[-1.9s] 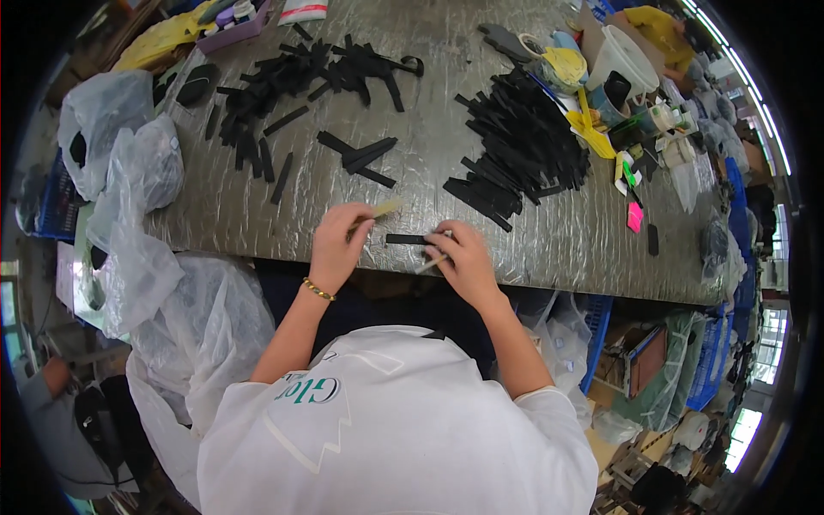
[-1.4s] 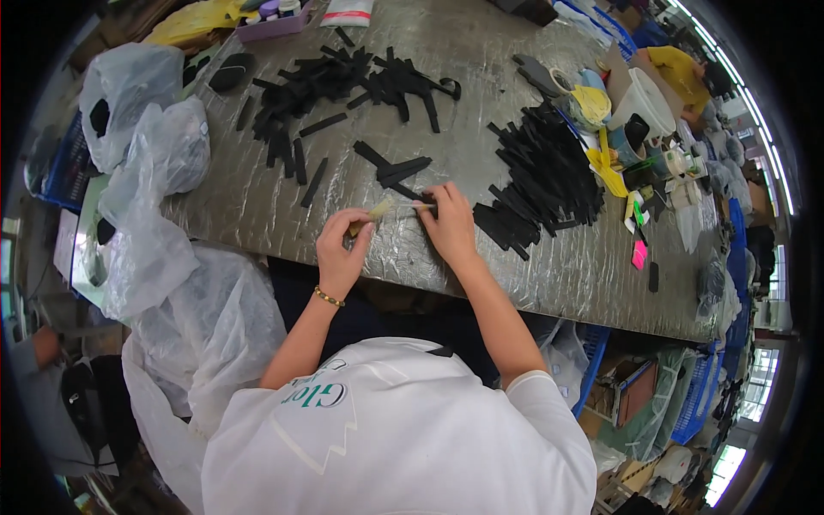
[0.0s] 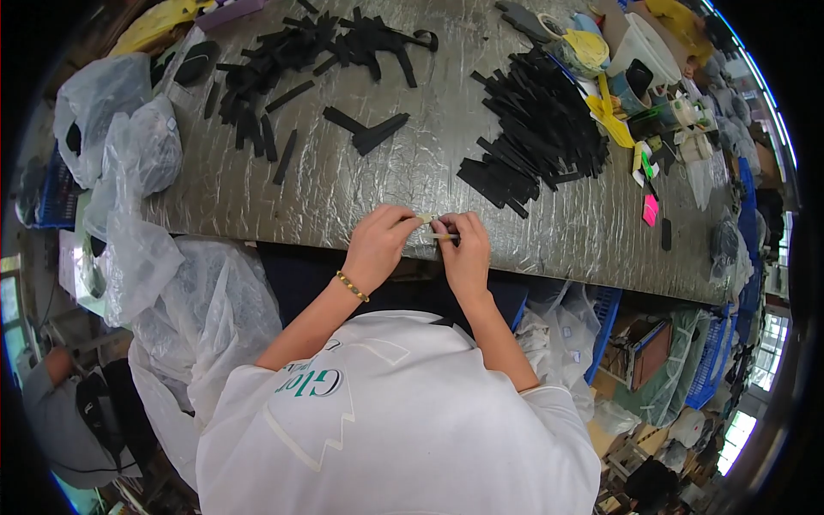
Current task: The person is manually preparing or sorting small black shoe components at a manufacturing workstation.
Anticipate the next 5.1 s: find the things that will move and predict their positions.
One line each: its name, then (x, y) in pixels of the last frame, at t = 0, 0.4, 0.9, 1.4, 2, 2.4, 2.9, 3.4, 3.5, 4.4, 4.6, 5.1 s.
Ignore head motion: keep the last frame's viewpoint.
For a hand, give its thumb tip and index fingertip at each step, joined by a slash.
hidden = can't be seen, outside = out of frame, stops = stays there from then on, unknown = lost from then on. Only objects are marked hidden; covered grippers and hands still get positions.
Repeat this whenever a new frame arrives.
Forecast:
small yellowish ruler: (420, 219) (417, 219) (420, 220) (421, 219) (421, 220) (419, 219) (420, 219) (406, 208) (396, 201) (339, 173) (331, 173) (358, 186)
thin white marking pen: (444, 237) (486, 213) (466, 218) (476, 215) (467, 219) (461, 222) (441, 220) (436, 209) (429, 209) (425, 172) (442, 203) (454, 263)
black strip: (445, 224) hidden hidden hidden hidden hidden hidden (407, 220) (399, 219) hidden hidden hidden
small bunch of black strips: (381, 133) (381, 133) (381, 133) (381, 133) (381, 133) (381, 133) (381, 133) (381, 133) (381, 133) (400, 179) (408, 196) (414, 200)
left hand: (405, 235)/(419, 223) (407, 235)/(423, 223) (412, 238)/(426, 225) (411, 236)/(428, 226) (409, 234)/(427, 225) (402, 230)/(425, 196) (406, 227)/(423, 197) (387, 223)/(389, 210) (376, 219)/(376, 208) (338, 189)/(332, 179) (334, 187)/(326, 176) (356, 202)/(352, 191)
right hand: (435, 230)/(442, 223) (484, 201)/(468, 211) (445, 215)/(445, 218) (459, 208)/(453, 212) (446, 216)/(447, 216) (434, 221)/(435, 221) (431, 224)/(432, 213) (427, 217)/(430, 200) (425, 219)/(428, 204) (426, 182)/(422, 168) (438, 192)/(436, 184) (451, 235)/(449, 222)

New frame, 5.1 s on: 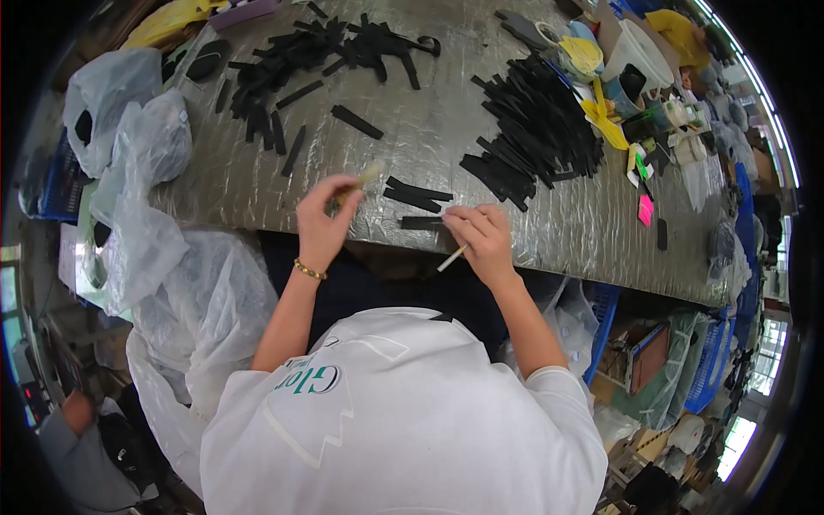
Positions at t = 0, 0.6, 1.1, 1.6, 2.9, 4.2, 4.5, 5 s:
small yellowish ruler: (359, 182) (435, 226) (440, 227) (440, 227) (431, 224) (390, 197) (410, 207) (439, 230)
thin white marking pen: (452, 257) (458, 239) (463, 244) (486, 232) (464, 234) (446, 230) (452, 261) (461, 244)
black strip: (424, 223) (457, 227) (461, 233) hidden hidden hidden hidden hidden
black strip: hidden hidden hidden hidden hidden (423, 194) (428, 222) (456, 230)
left hand: (357, 197)/(353, 186) (418, 238)/(426, 230) (419, 242)/(436, 230) (422, 245)/(446, 231) (427, 235)/(442, 205) (380, 209)/(377, 200) (398, 219)/(398, 210) (422, 244)/(430, 234)
right hand: (449, 230)/(447, 217) (448, 236)/(456, 227) (454, 238)/(461, 232) (469, 226)/(463, 231) (443, 230)/(442, 228) (455, 211)/(457, 196) (461, 237)/(458, 220) (451, 242)/(462, 231)

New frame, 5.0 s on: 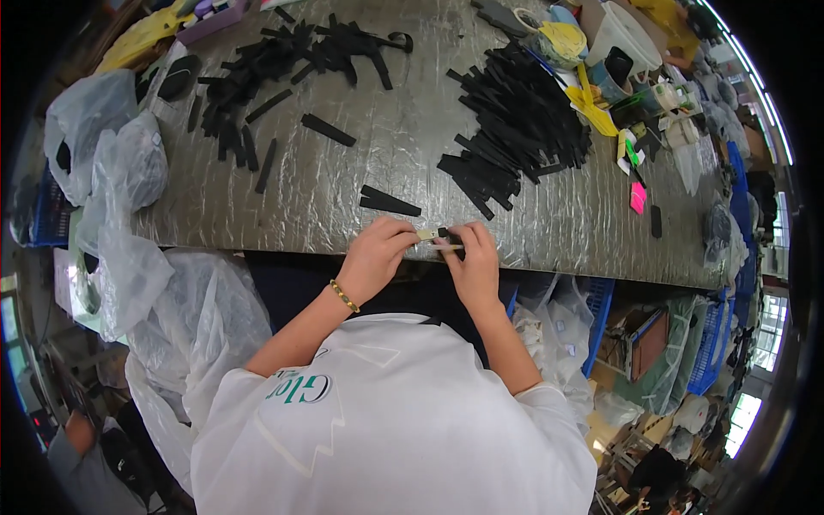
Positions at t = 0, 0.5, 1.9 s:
left hand: (407, 249)/(415, 239) (410, 250)/(426, 237) (414, 244)/(435, 216)

